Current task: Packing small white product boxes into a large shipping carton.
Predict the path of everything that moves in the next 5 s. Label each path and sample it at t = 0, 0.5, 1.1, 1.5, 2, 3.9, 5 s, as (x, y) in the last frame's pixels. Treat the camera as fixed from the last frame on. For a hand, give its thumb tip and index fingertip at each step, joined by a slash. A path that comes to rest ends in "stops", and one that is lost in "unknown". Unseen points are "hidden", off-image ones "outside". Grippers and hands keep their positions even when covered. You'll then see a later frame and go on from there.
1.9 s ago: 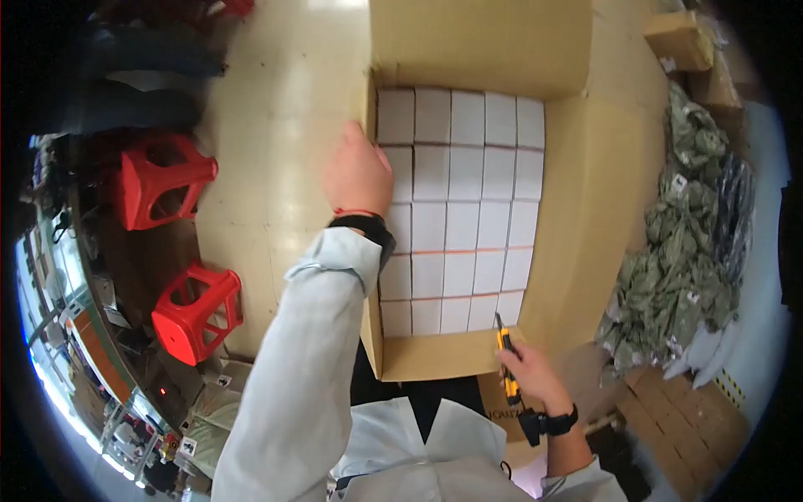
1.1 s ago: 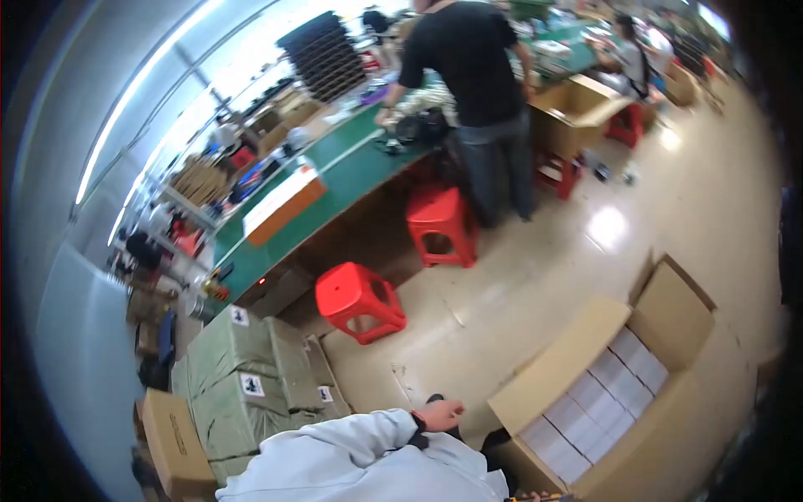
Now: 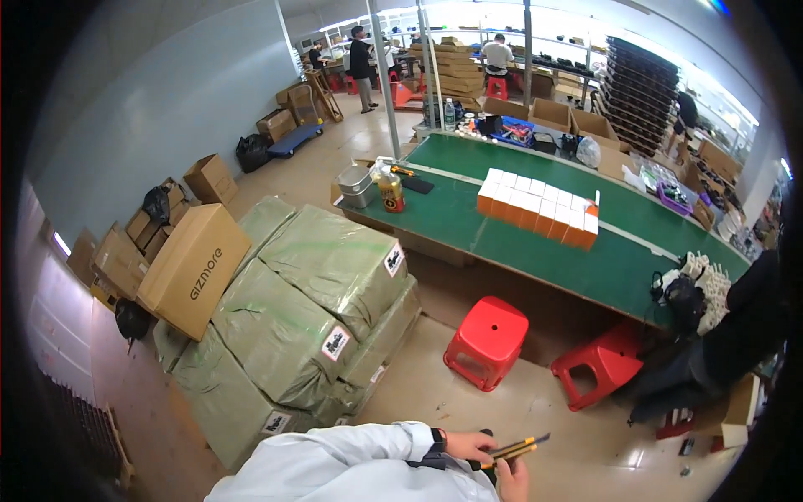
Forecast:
yellow and black utility knife: (516, 448) (346, 288) hidden hidden hidden hidden (327, 256)
left hand: (490, 463)/(492, 458) (346, 306)/(347, 310) (391, 305)/(395, 293) (453, 369)/(458, 365) outside outside (474, 496)/(483, 493)
right hand: (502, 461)/(500, 455) (524, 451)/(532, 444) (441, 453)/(452, 459) outside outside outside outside

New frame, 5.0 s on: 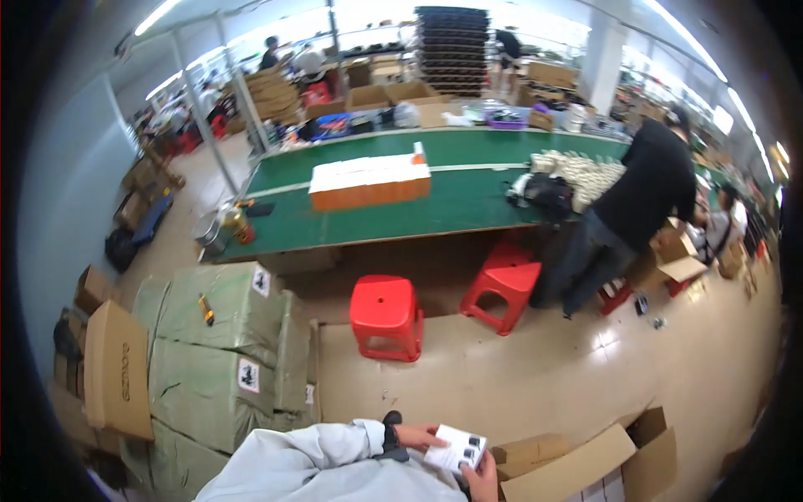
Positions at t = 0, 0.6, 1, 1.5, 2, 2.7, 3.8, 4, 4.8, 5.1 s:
small white and orange box: (455, 451) (452, 266) (438, 183) (426, 181) (427, 181) stops
left hand: (447, 444)/(456, 438) (316, 412)/(308, 404) (290, 403)/(282, 402) (282, 422)/(280, 425) (326, 442)/(328, 445) (298, 373)/(301, 375) outside outside outside/(500, 497) outside/(499, 499)
right hand: (463, 465)/(476, 452) (451, 271)/(467, 252) (433, 189)/(448, 180) (430, 190)/(444, 185) (430, 185)/(432, 186) (434, 323)/(436, 332) outside outside outside outside

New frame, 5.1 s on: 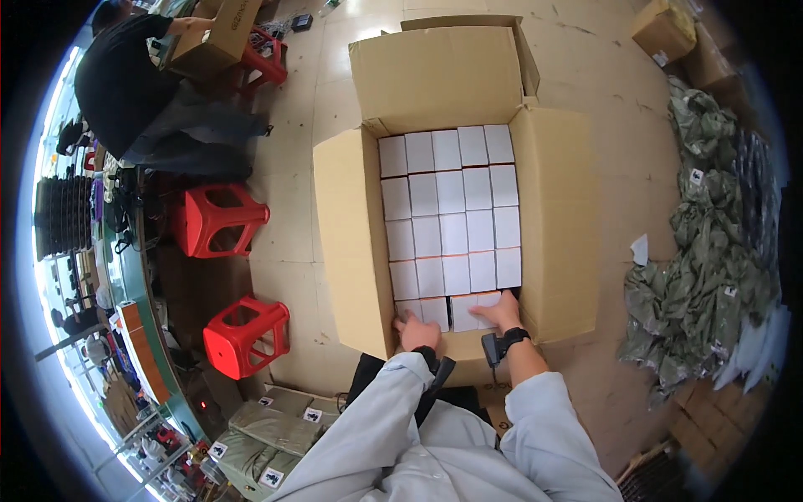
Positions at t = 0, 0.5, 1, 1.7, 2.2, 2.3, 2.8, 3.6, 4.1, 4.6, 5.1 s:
row of four white and orange boxes: (448, 314) (460, 312) (468, 330) (223, 451) (167, 422) (156, 402) (139, 333) stops
left hand: (431, 324)/(405, 310) (437, 323)/(411, 313) (438, 333)/(423, 315) (248, 455)/(223, 433) (192, 424)/(185, 423) (177, 406)/(172, 406) (149, 342)/(155, 344) (178, 360)/(181, 359) (247, 372)/(249, 365) (365, 374)/(365, 353) (434, 287)/(396, 270)
right hand: (471, 312)/(498, 295) (482, 310)/(492, 294) (489, 334)/(502, 304) (273, 444)/(263, 420) (170, 407)/(158, 385) (156, 385)/(149, 367) (136, 320)/(141, 308) (168, 309)/(167, 295) (299, 393)/(309, 381) (458, 367)/(474, 355) (492, 275)/(525, 259)

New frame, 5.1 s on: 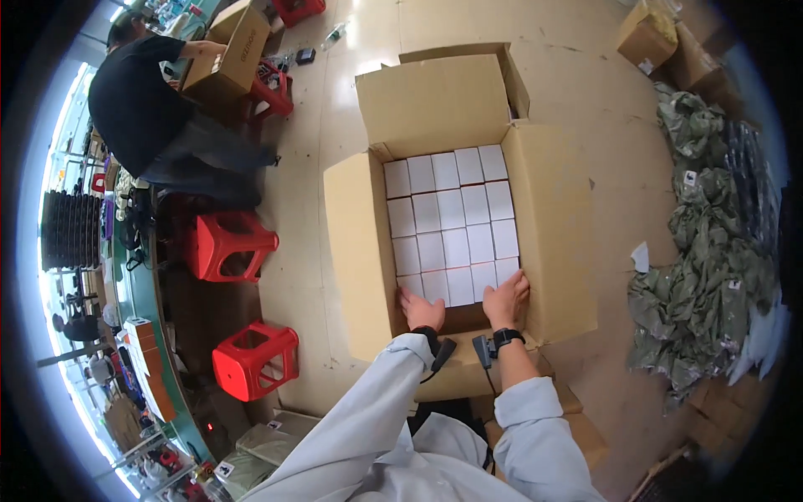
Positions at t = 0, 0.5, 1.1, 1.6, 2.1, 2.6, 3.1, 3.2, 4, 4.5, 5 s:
row of five white and orange boxes: (459, 286) (460, 287) (462, 289) (461, 293) (466, 293) (465, 293) (482, 363) (479, 395) (255, 441) (172, 378) (165, 343)
left hand: (439, 301)/(403, 287) (434, 315)/(408, 295) (426, 299)/(424, 272) (426, 306)/(425, 281) (434, 298)/(434, 278) (430, 302)/(432, 277) (430, 376)/(440, 343) (424, 401)/(439, 371) (240, 457)/(219, 441) (178, 412)/(157, 400) (168, 373)/(156, 364)
right hand: (494, 288)/(524, 270) (494, 302)/(521, 277) (498, 307)/(489, 261) (501, 291)/(490, 271) (502, 305)/(487, 269) (506, 302)/(488, 270) (541, 376)/(527, 334) (536, 407)/(527, 372) (277, 452)/(238, 437) (164, 366)/(146, 368) (153, 326)/(143, 335)

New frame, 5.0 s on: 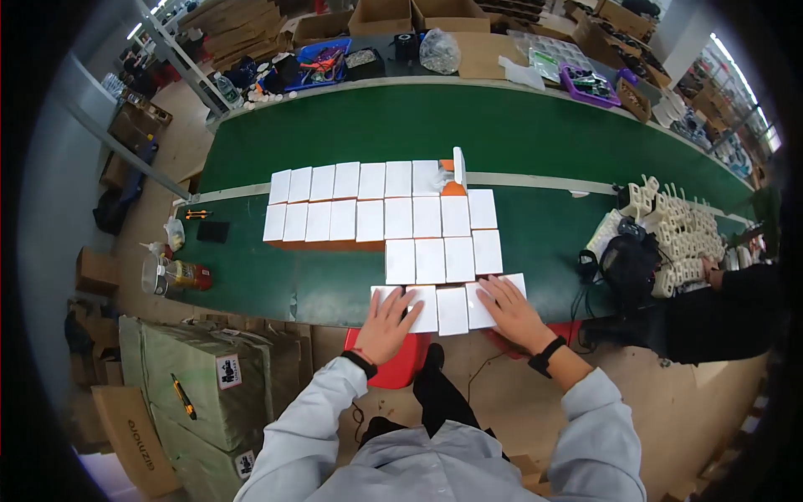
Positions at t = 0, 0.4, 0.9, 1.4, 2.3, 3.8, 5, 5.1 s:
row of five white and orange boxes: (450, 309) (450, 312) (447, 309) (449, 303) (447, 298) (465, 286) hidden hidden
left hand: (400, 327)/(416, 300) (409, 338)/(376, 300) (409, 330)/(382, 305) (411, 330)/(384, 298) (414, 328)/(389, 298) (295, 285)/(289, 286) (447, 455)/(448, 445) (455, 459)/(456, 450)
right hand: (495, 322)/(480, 291) (491, 329)/(523, 282) (486, 323)/(514, 288) (453, 328)/(466, 295) (455, 326)/(465, 293) (356, 474)/(361, 472) outside outside

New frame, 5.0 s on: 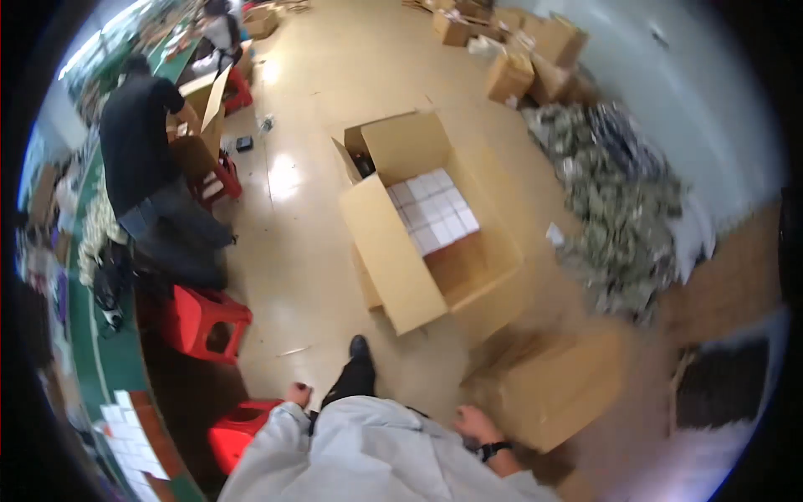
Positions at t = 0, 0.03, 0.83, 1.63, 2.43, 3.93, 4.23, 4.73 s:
row of five white and orange boxes: (443, 232) (443, 232) (446, 236) (444, 238) (444, 238) (480, 226) (519, 251) (495, 366)
left hand: (314, 384)/(307, 384) (314, 376)/(308, 376) (429, 266)/(409, 244) (427, 270)/(419, 247) (429, 265)/(427, 239) (444, 262)/(437, 232) (474, 292)/(477, 253) (431, 400)/(438, 361)
right hand: (451, 420)/(455, 409) (455, 415)/(459, 403) (458, 255)/(456, 222) (472, 248)/(455, 226) (461, 264)/(440, 231) (507, 229)/(485, 210) (551, 250)/(531, 229) (537, 342)/(515, 322)

